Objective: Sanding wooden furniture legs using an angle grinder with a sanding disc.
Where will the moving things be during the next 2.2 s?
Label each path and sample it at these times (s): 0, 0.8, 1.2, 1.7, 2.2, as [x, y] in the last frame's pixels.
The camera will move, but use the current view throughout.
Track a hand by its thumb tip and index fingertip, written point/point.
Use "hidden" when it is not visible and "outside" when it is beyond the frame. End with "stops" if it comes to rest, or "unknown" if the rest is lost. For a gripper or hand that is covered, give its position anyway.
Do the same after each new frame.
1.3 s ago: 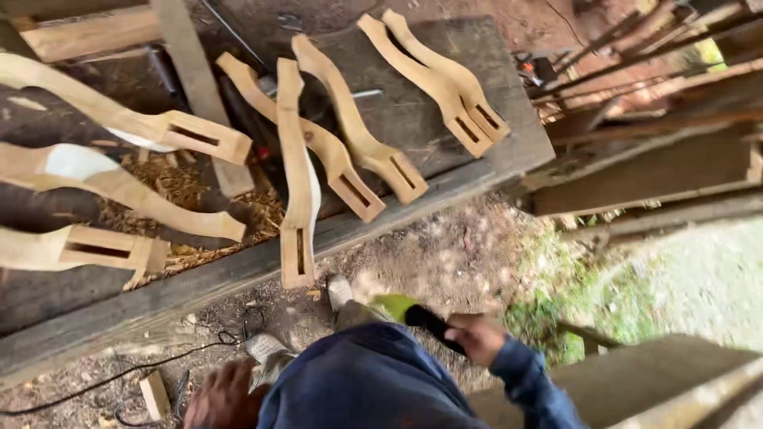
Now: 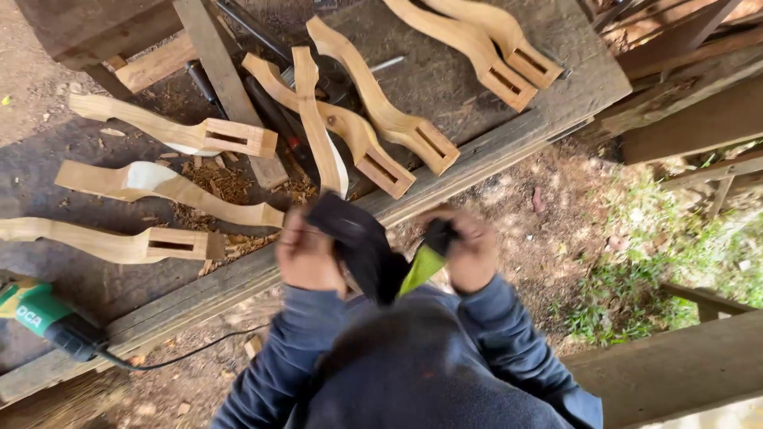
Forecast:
black and lime-green cloth face mask: [384, 262] [347, 250] [329, 262] [401, 310] [426, 271]
left hand: [332, 228]/[328, 214] [316, 247]/[323, 238] [207, 269]/[215, 246] [395, 323]/[383, 305] [338, 268]/[316, 269]
right hand: [432, 226]/[427, 221] [403, 295]/[394, 207] [396, 253]/[404, 264] [422, 310]/[418, 295] [512, 256]/[497, 258]

